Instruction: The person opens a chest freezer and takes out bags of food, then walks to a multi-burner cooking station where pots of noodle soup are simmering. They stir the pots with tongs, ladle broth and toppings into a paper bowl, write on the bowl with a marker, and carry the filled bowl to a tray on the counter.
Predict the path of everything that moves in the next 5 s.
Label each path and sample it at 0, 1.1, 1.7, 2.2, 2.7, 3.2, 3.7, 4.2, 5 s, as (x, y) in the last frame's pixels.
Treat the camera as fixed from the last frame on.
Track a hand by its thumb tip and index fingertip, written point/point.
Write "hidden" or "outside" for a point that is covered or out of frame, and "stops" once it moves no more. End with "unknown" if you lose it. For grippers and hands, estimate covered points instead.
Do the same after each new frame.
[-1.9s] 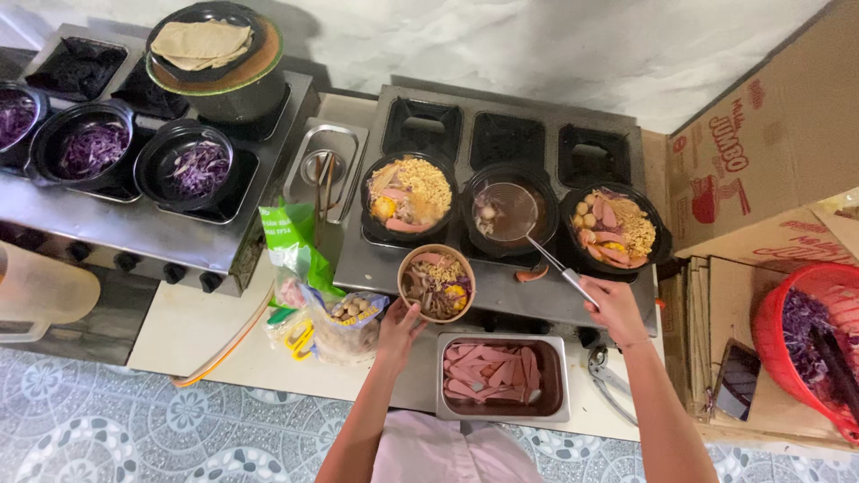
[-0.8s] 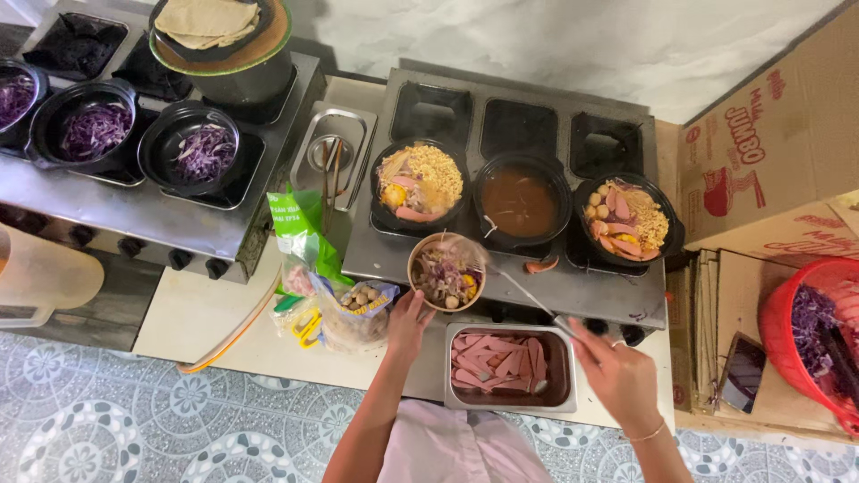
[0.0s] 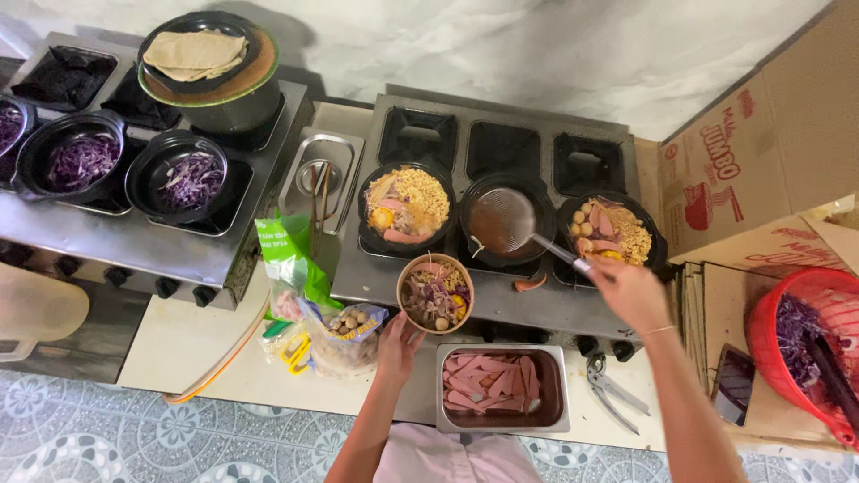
wire mesh skimmer: (529, 235) (509, 263) (529, 285) (591, 316) (587, 324) (545, 215) (528, 235) (528, 250) (506, 301)
left hand: (402, 307)/(410, 301) (404, 305)/(411, 301) (403, 313)/(407, 310) (461, 267)/(455, 263) (462, 264)/(457, 261) (421, 307)/(423, 300) (422, 332)/(419, 318) (416, 329)/(414, 317) (421, 330)/(423, 325)
right hand: (591, 270)/(592, 262) (580, 328)/(578, 313) (583, 366)/(589, 346) (614, 415)/(614, 403) (614, 421)/(614, 409) (591, 272)/(586, 248) (587, 260)/(587, 255) (587, 298)/(580, 297) (573, 375)/(575, 355)

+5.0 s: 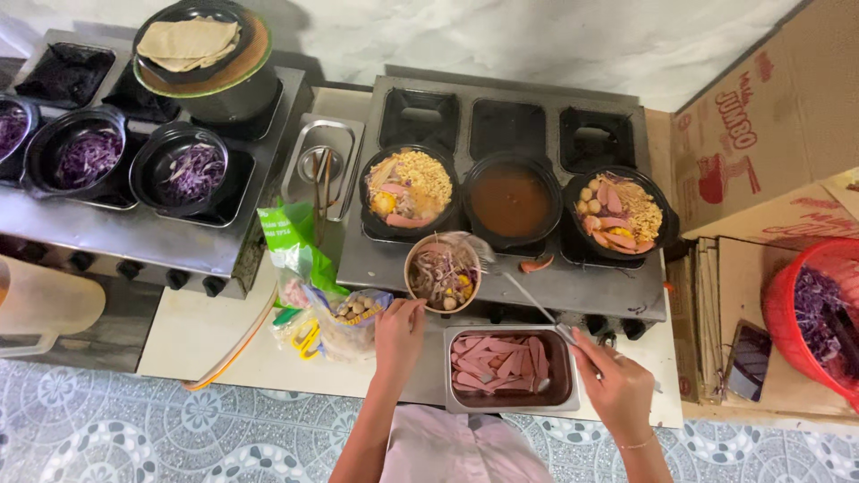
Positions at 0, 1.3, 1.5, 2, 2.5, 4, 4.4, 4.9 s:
wire mesh skimmer: (507, 278) (556, 190) (532, 211) (531, 235) (491, 291) (541, 264) (536, 228) (539, 236)
curved sausage slice: (536, 266) (445, 252) (443, 274) stops
left hand: (423, 310)/(426, 304) (442, 291)/(437, 285) (424, 316)/(420, 306) (418, 316)/(413, 304) (430, 305)/(420, 285) (430, 305)/(419, 286) (433, 303)/(417, 281) (437, 307)/(425, 280)
right hand: (577, 349)/(578, 329) (594, 252)/(599, 237) (579, 258)/(584, 251) (585, 308)/(588, 292) (549, 361)/(549, 342) (591, 346)/(597, 331) (593, 277)/(583, 270) (507, 305)/(504, 294)

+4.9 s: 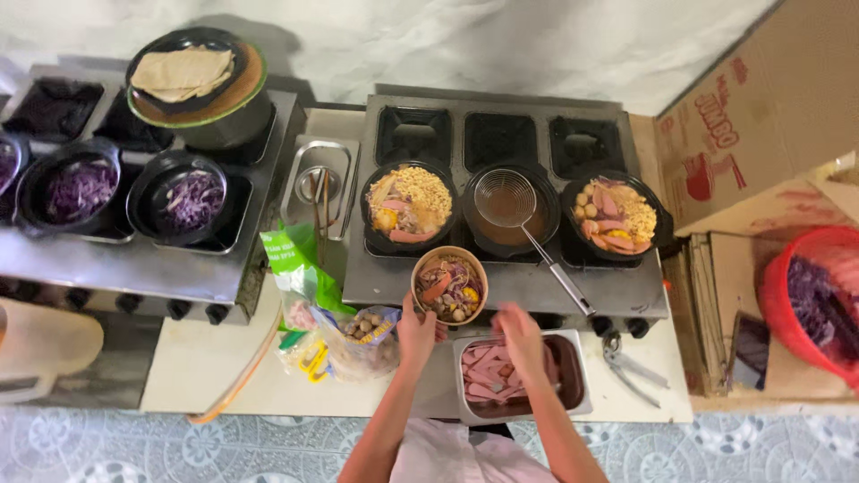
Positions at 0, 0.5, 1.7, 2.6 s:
brown paper bowl of food: (450, 286) (472, 331) outside outside
left hand: (431, 314)/(418, 288) (438, 356)/(432, 317) outside outside
right hand: (500, 306)/(497, 296) (505, 336)/(509, 329) outside outside

